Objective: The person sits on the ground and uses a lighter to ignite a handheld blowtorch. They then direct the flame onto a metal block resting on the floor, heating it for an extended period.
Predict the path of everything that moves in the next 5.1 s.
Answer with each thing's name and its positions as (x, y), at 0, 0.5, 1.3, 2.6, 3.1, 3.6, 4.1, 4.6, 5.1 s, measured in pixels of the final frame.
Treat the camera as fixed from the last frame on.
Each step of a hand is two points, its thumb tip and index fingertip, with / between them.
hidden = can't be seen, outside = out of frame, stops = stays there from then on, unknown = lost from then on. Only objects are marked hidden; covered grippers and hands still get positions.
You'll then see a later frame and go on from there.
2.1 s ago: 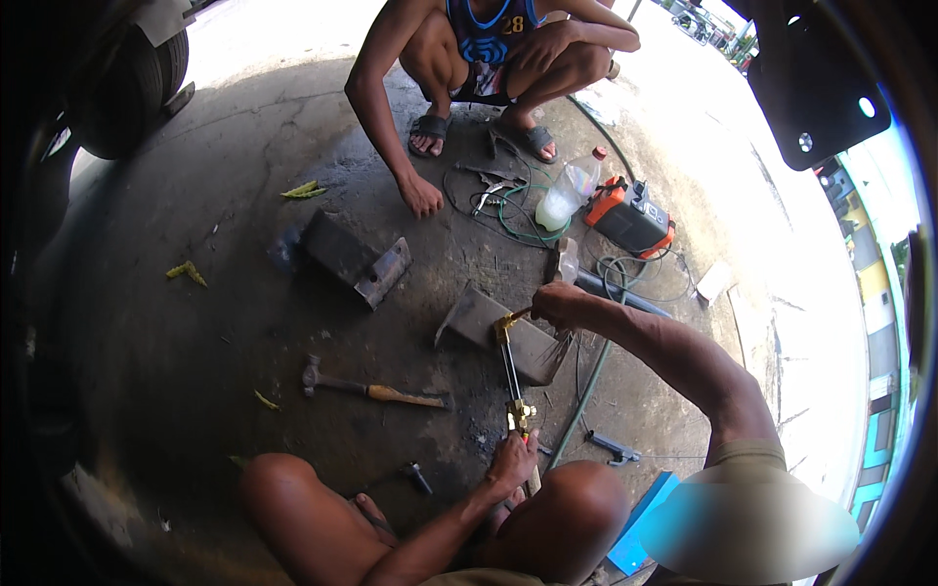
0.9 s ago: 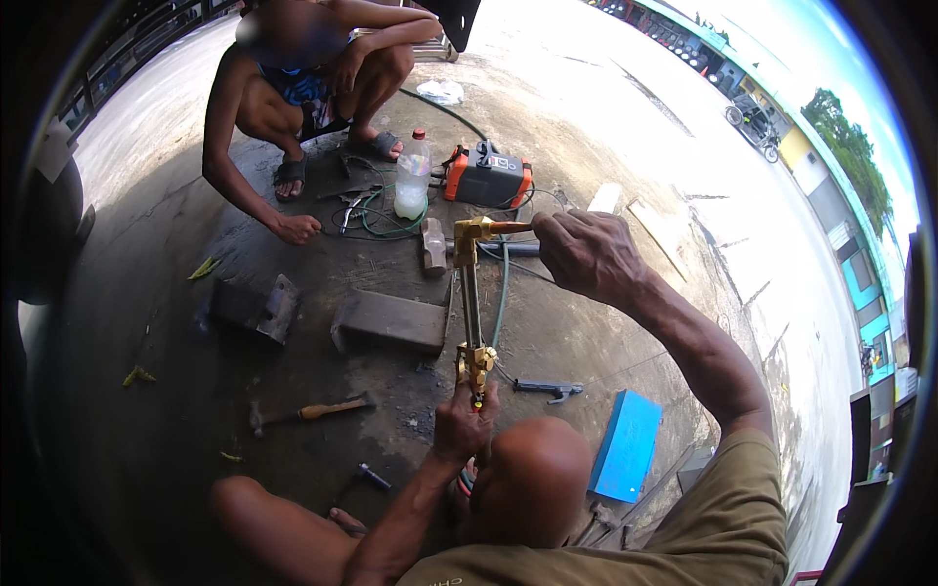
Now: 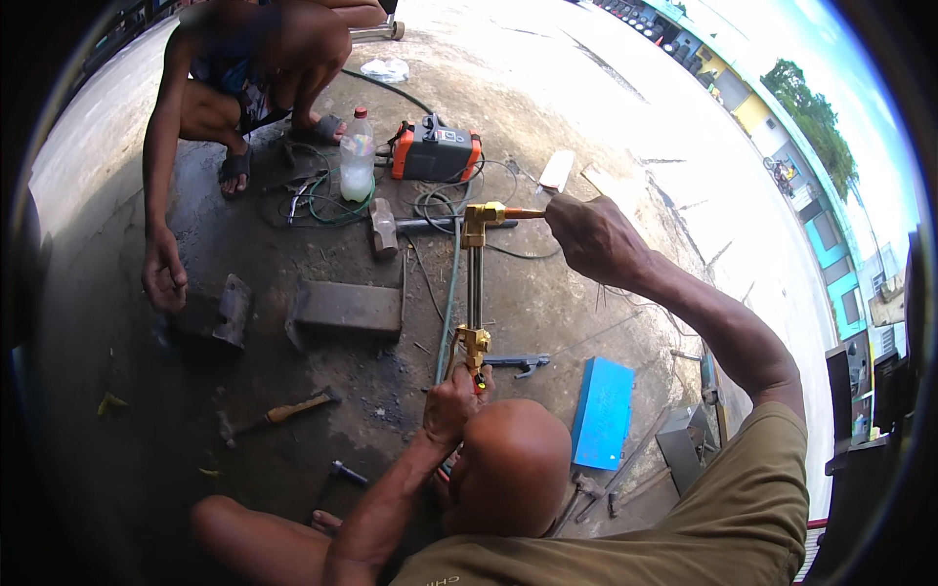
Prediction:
wire tip cleaner set: (601, 292) (598, 282) hidden hidden (552, 261) (540, 284) (576, 267) (566, 284) (560, 276)
right hand: (553, 221)/(565, 231) (559, 226)/(560, 235) (562, 226)/(558, 217) (549, 232)/(559, 230) (549, 213)/(550, 224) (539, 214)/(535, 231) (555, 217)/(552, 217) (534, 223)/(540, 234) (547, 223)/(555, 223)

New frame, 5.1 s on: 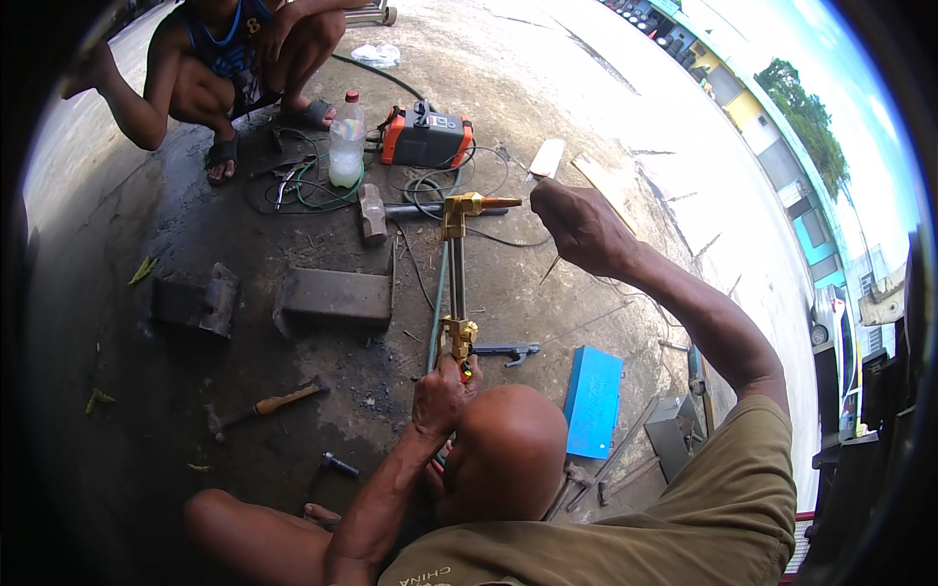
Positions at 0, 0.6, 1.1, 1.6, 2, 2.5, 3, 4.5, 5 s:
brass cutting torch: (459, 333) (459, 333) (453, 333) (448, 335) (401, 330) (335, 339) (322, 316) (329, 238) (338, 244)
red lighter: (466, 374) (466, 374) (461, 374) (457, 373) (407, 361) (360, 382) (335, 338) hidden (361, 403)
wire tip cleaner set: (553, 265) (549, 260) (551, 273) (540, 271) (568, 251) (420, 357) hidden hidden hidden
left hand: (474, 359)/(453, 371) (474, 360)/(453, 371) (470, 360)/(449, 373) (466, 361)/(446, 365) (419, 346)/(412, 362) (339, 345)/(367, 346) (347, 320)/(347, 340) (410, 401)/(404, 366) (378, 385)/(369, 385)
right hand: (540, 211)/(549, 211) (529, 208)/(536, 212) (521, 208)/(533, 213) (509, 213)/(517, 209) (571, 214)/(563, 215) (422, 351)/(413, 344) (376, 308)/(352, 342) (376, 256)/(341, 304) (374, 256)/(340, 306)

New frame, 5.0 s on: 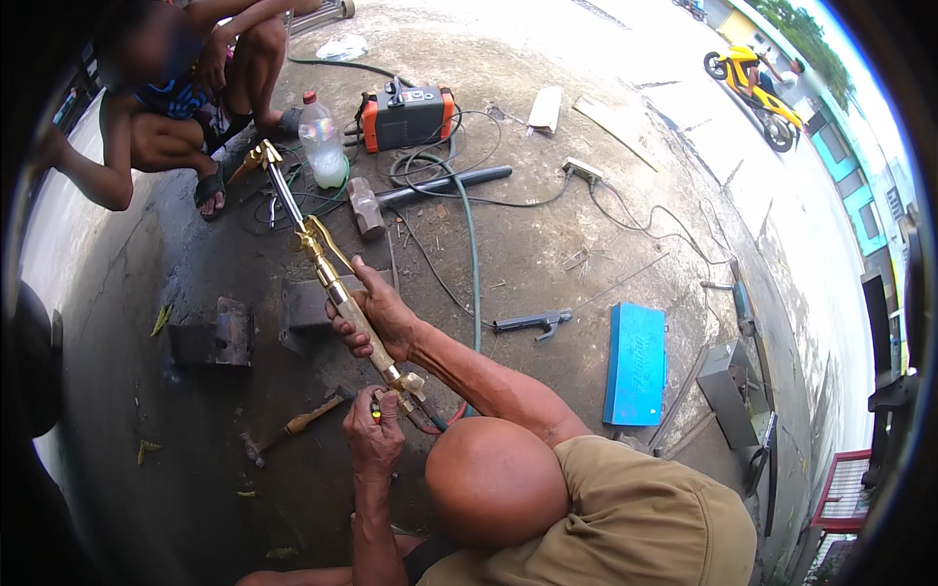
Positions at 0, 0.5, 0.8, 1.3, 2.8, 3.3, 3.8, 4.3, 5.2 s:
brass cutting torch: (318, 252) (317, 250) (327, 263) (309, 299) (298, 314) (311, 262) (327, 255) (330, 286) (298, 317)
red lighter: (377, 412) (379, 403) (261, 342) (197, 277) (197, 303) (372, 417) (387, 411) (347, 296) (185, 294)
left hand: (390, 391)/(384, 391) (389, 386)/(390, 394) (266, 324)/(263, 338) (206, 282)/(207, 285) (212, 287)/(207, 313) (393, 402)/(386, 421) (400, 401)/(393, 413) (331, 274)/(312, 274) (197, 273)/(192, 299)
right hand: (360, 255)/(335, 315) (362, 263)/(344, 321) (384, 274)/(359, 335) (371, 301)/(357, 369) (358, 313)/(346, 379) (367, 273)/(342, 332) (382, 271)/(354, 328) (378, 286)/(352, 343) (357, 316)/(345, 380)

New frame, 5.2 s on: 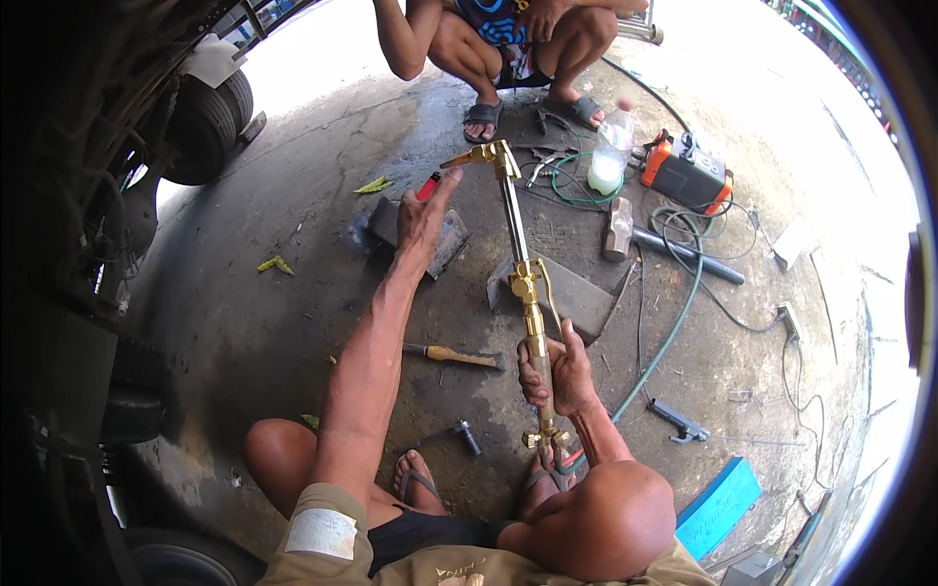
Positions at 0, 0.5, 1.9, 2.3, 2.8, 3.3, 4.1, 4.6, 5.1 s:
brass cutting torch: (525, 281) (524, 277) (520, 263) (516, 278) (508, 290) (509, 296) (520, 297) stops
red lighter: (428, 188) (461, 244) (546, 416) (536, 278) (517, 275) (518, 280) (532, 279) (538, 276) (542, 278)
left hand: (455, 180)/(428, 195) (485, 250)/(470, 265) (546, 397)/(533, 384) (534, 265)/(502, 271) (509, 263)/(496, 284) (516, 268)/(497, 295) (532, 273)/(511, 299) (536, 277)/(515, 294) (543, 284)/(520, 300)
right hand: (573, 317)/(524, 358) (570, 312)/(520, 353) (561, 297)/(516, 331) (558, 306)/(511, 342) (547, 312)/(504, 348) (547, 318)/(507, 354) (559, 322)/(516, 354) stops

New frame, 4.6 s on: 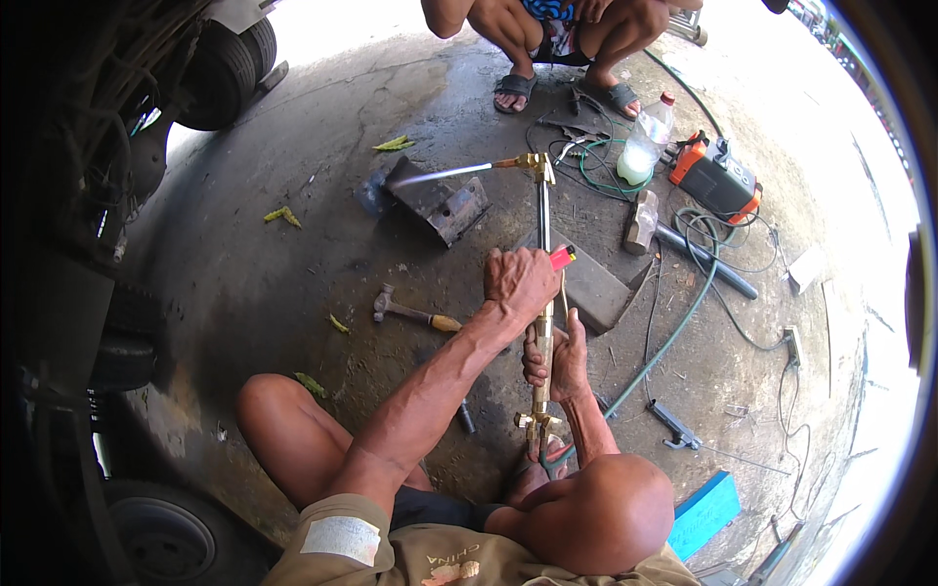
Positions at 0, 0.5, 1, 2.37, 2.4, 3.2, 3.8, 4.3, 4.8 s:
brass cutting torch: (545, 278) (547, 278) (572, 269) (561, 282) (558, 282) (530, 284) (524, 284) (519, 282) (517, 281)
red lighter: (561, 258) (565, 260) (521, 416) (579, 317) (575, 316) (545, 285) (537, 277) (527, 273) (519, 269)
left hand: (559, 258)/(535, 273) (566, 267)/(540, 280) (538, 408)/(522, 421) (572, 311)/(561, 273) (570, 307)/(557, 275) (537, 271)/(519, 281) (528, 268)/(514, 276) (521, 271)/(507, 275) (517, 268)/(505, 275)
right hand: (579, 309)/(533, 335) (581, 311)/(534, 338) (597, 311)/(555, 332) (589, 322)/(539, 329) (584, 323)/(534, 331) (558, 318)/(517, 340) (553, 314)/(513, 340) (545, 311)/(508, 336) (542, 311)/(507, 337)

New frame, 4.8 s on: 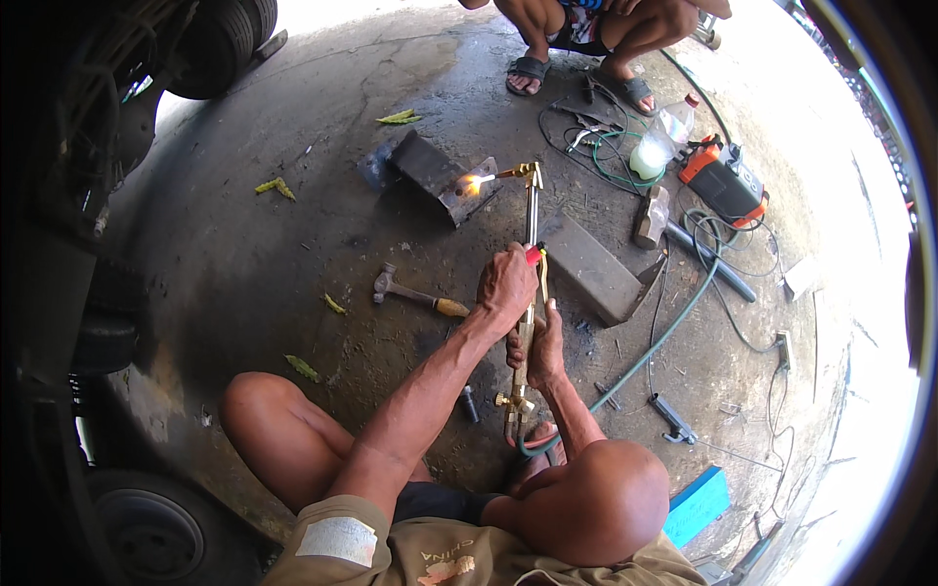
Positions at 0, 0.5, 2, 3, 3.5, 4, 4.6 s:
brass cutting torch: (531, 268) (528, 266) (556, 259) (531, 257) (480, 275) (491, 291) (481, 306)
red lighter: (533, 255) (522, 248) (526, 450) (463, 505) (479, 472) (487, 456) (473, 463)
left hand: (531, 254)/(518, 261) (526, 251)/(513, 262) (507, 457)/(493, 432) (495, 494)/(532, 459) (490, 455)/(495, 435) (487, 440)/(495, 424) (467, 446)/(489, 431)
right hand: (555, 300)/(517, 324) (553, 298)/(512, 325) (583, 297)/(542, 319) (551, 295)/(517, 326) (487, 321)/(501, 321) (498, 342)/(517, 329) (494, 358)/(519, 336)

